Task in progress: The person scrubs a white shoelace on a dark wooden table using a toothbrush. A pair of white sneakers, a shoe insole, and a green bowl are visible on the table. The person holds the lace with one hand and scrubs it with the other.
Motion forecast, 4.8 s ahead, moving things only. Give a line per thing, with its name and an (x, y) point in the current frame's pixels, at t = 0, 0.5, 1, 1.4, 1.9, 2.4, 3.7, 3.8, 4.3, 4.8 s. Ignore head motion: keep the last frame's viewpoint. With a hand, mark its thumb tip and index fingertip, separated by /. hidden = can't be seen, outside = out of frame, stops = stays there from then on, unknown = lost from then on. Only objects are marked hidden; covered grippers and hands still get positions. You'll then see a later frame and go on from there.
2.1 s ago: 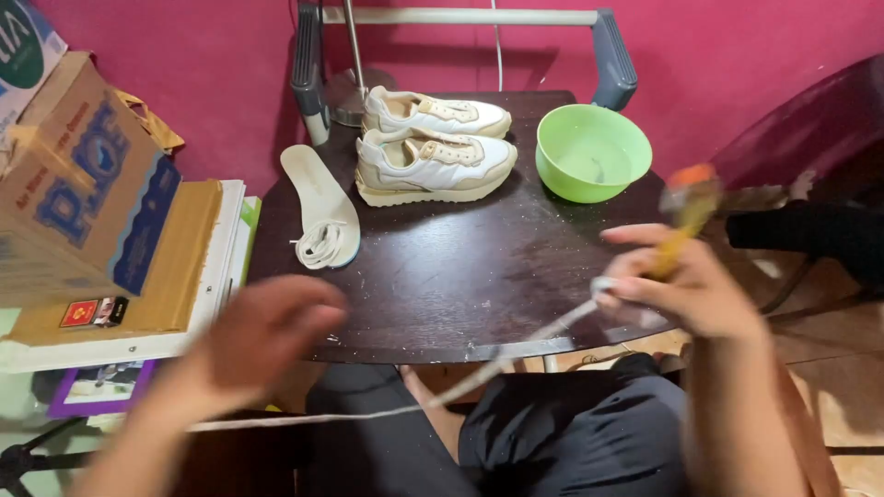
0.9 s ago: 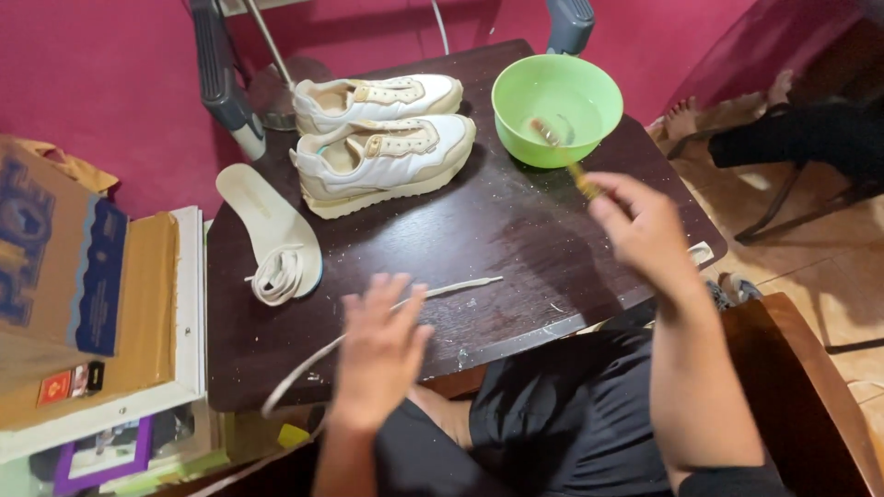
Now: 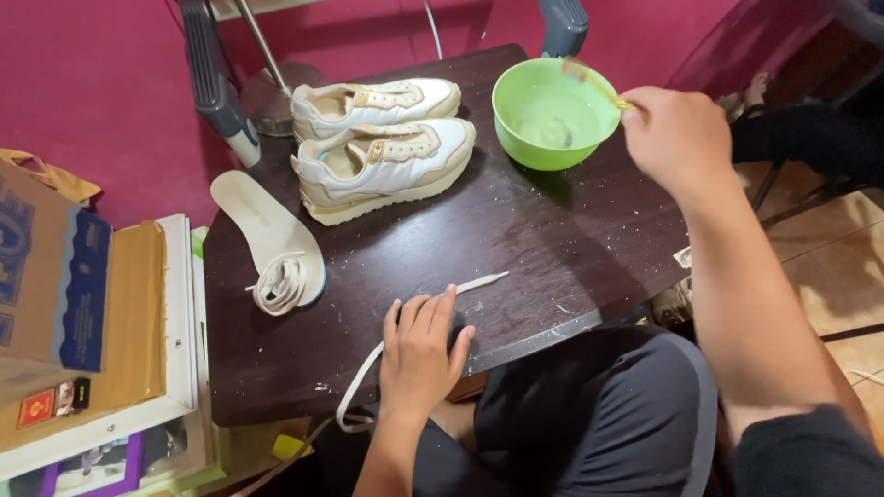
yellow toothbrush: (613, 97) (515, 304) (530, 256) (522, 269) (493, 299) (543, 252) (510, 276) (499, 300) (515, 285) (535, 266)
long white shoelace: (352, 387) (358, 409) (365, 407) (366, 399) (386, 395) (457, 295) (448, 317) (453, 313) (463, 299) (462, 299)
left hand: (469, 329)/(452, 290) (473, 337)/(459, 299) (475, 336)/(459, 297) (464, 341)/(439, 307) (475, 330)/(452, 310) (473, 341)/(456, 310) (458, 347)/(446, 316) (463, 344)/(450, 305) (482, 361)/(461, 305) (482, 358)/(459, 304)
right hand: (635, 109)/(619, 106) (541, 330)/(527, 311) (555, 276)/(544, 265) (556, 296)/(543, 278) (536, 323)/(514, 301) (572, 279)/(561, 262) (557, 307)/(532, 282) (543, 320)/(517, 303) (556, 310)/(535, 295) (570, 294)/(553, 277)

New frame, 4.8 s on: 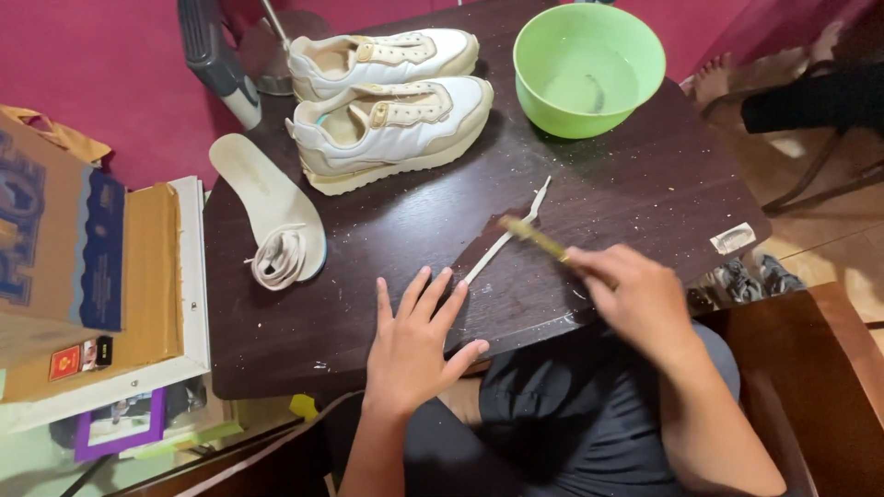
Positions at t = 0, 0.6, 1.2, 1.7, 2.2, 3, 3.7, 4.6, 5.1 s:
yellow toothbrush: (550, 246) (575, 232) (508, 296) (567, 233) (512, 287) (528, 259) (541, 255) (530, 277) (534, 276)
long white shoelace: (468, 280) (465, 284) (446, 336) (447, 335) (445, 336) (450, 317) (455, 340) (447, 348) (449, 349)
left hand: (486, 343)/(465, 285) (484, 343)/(464, 288) (485, 344)/(459, 295) (485, 342)/(460, 304) (482, 341)/(459, 298) (485, 329)/(465, 289) (493, 346)/(472, 302) (482, 354)/(463, 318) (484, 355)/(463, 316)
right hand: (587, 278)/(569, 258) (599, 257)/(589, 243) (555, 315)/(523, 297) (598, 263)/(588, 241) (557, 307)/(532, 288) (578, 289)/(554, 272) (579, 277)/(565, 262) (568, 299)/(543, 288) (578, 296)/(555, 281)

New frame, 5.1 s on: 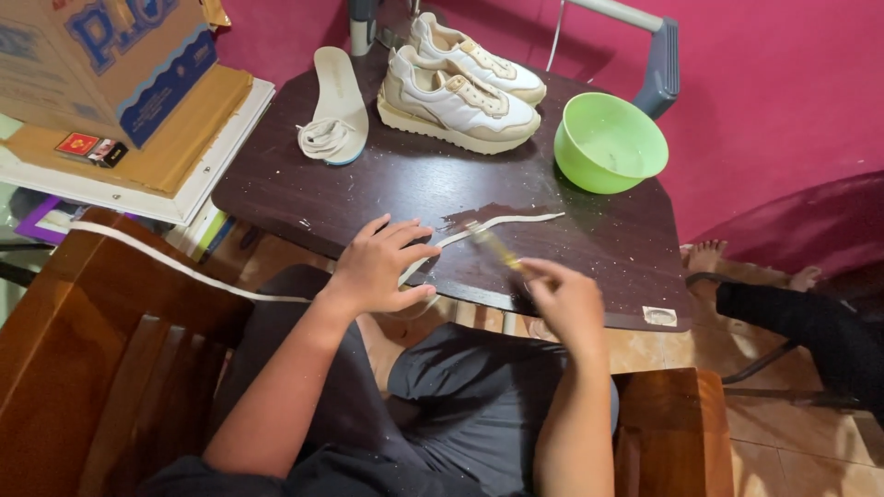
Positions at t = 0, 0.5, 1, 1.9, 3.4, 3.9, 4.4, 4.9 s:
yellow toothbrush: (504, 255) (498, 255) (524, 252) (503, 246) (523, 242) (511, 249) (520, 247) (547, 239)
long white shoelace: (410, 272) (410, 272) (413, 271) (429, 273) (427, 268) (426, 268) (419, 266) (412, 265)
right hand: (529, 286)/(518, 269) (528, 291)/(510, 264) (549, 282)/(538, 263) (528, 278)/(517, 257) (545, 275)/(536, 257) (531, 279)/(525, 246) (540, 278)/(531, 260) (567, 273)/(562, 253)

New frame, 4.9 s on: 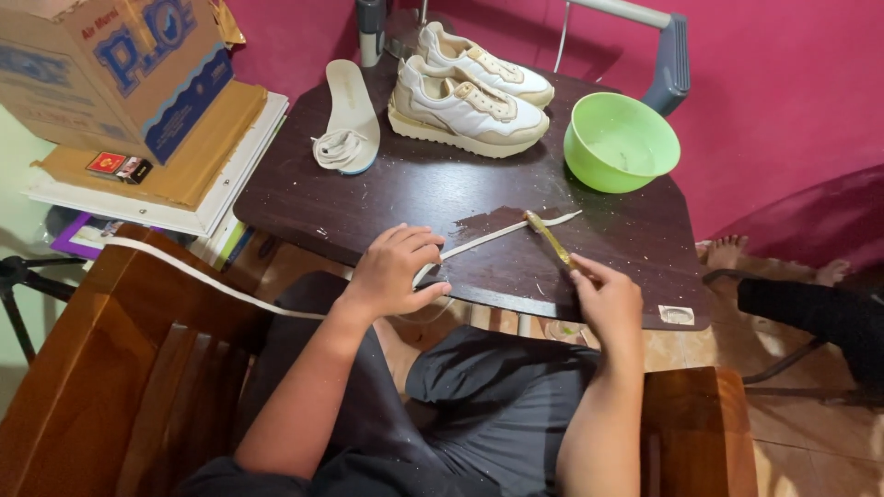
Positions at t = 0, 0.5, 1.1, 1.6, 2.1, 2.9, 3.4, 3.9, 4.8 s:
yellow toothbrush: (555, 244) (527, 244) (538, 247) (506, 258) (532, 253) (511, 259) (568, 246) (520, 248) (499, 260)
right hand: (576, 278)/(571, 258) (549, 281)/(539, 259) (559, 280)/(551, 265) (539, 293)/(522, 269) (554, 282)/(546, 265) (542, 291)/(528, 273) (586, 277)/(582, 257) (545, 289)/(530, 262) (535, 294)/(517, 272)

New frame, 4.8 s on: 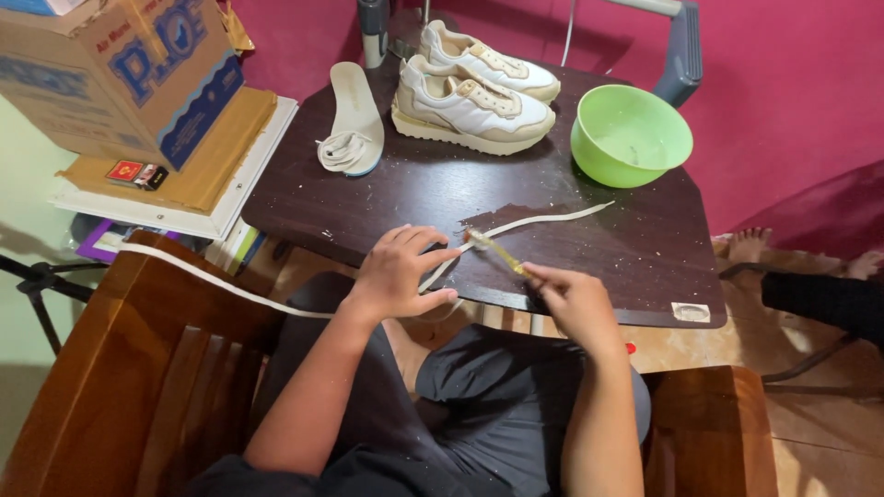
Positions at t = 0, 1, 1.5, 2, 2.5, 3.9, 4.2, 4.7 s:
yellow toothbrush: (506, 257) (510, 265) (552, 247) (575, 241) (516, 263) (534, 250) stops
right hand: (543, 291)/(524, 268) (546, 300)/(526, 278) (575, 282)/(565, 264) (594, 277)/(587, 252) (555, 297)/(533, 274) (565, 292)/(552, 267) (565, 290)/(548, 267) (559, 286)/(548, 276)

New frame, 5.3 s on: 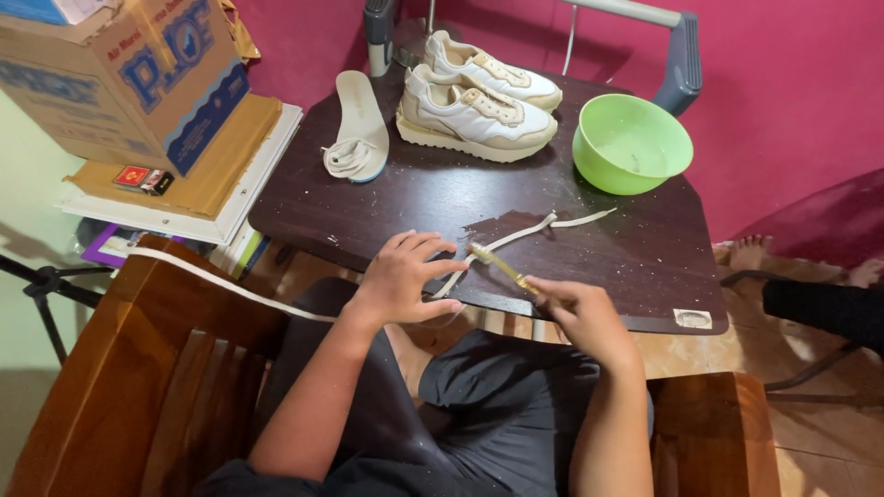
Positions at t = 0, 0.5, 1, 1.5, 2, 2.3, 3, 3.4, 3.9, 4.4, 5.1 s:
yellow toothbrush: (512, 273) (535, 263) (548, 252) (509, 273) (515, 275) (552, 255) (513, 276) (540, 256) (507, 279) (538, 260) (524, 263)
right hand: (549, 307)/(525, 279) (560, 292)/(546, 274) (566, 288)/(556, 265) (540, 298)/(520, 277) (559, 300)/(536, 277) (571, 285)/(563, 267) (553, 304)/(529, 281) (564, 290)/(552, 268) (541, 304)/(525, 283) (561, 289)/(549, 268) (558, 292)/(541, 274)

